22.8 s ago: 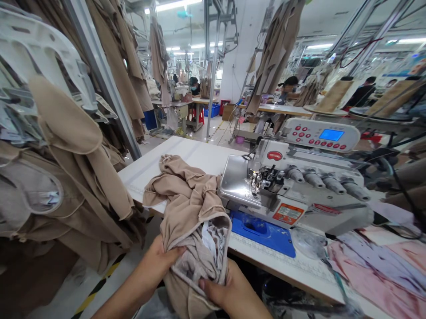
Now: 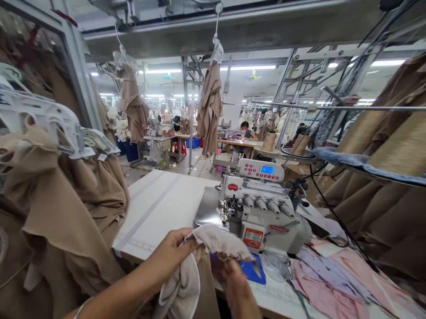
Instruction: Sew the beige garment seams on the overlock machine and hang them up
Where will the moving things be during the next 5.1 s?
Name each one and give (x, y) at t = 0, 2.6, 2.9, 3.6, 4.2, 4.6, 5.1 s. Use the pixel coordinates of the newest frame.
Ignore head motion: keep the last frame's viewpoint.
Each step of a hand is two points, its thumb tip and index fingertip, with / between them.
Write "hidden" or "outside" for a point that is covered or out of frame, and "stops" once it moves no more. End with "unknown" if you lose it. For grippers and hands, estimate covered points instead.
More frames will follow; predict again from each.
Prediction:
beige garment with checked collar: (196, 270) (194, 231) (224, 241) (224, 250) (235, 251) (233, 254) (236, 255)

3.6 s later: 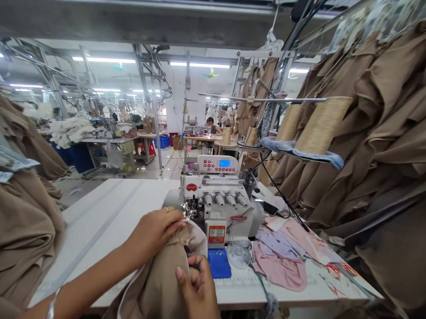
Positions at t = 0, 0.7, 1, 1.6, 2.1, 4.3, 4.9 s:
beige garment with checked collar: (165, 275) (179, 271) (181, 273) (184, 273) (186, 271) (112, 276) (112, 276)
small white label: hidden hidden hidden hidden hidden outside (148, 314)
left hand: (182, 223)/(180, 228) (179, 249)/(191, 233) (186, 248)/(193, 229) (188, 249)/(194, 227) (183, 253)/(193, 232) outside (130, 295)/(142, 318)

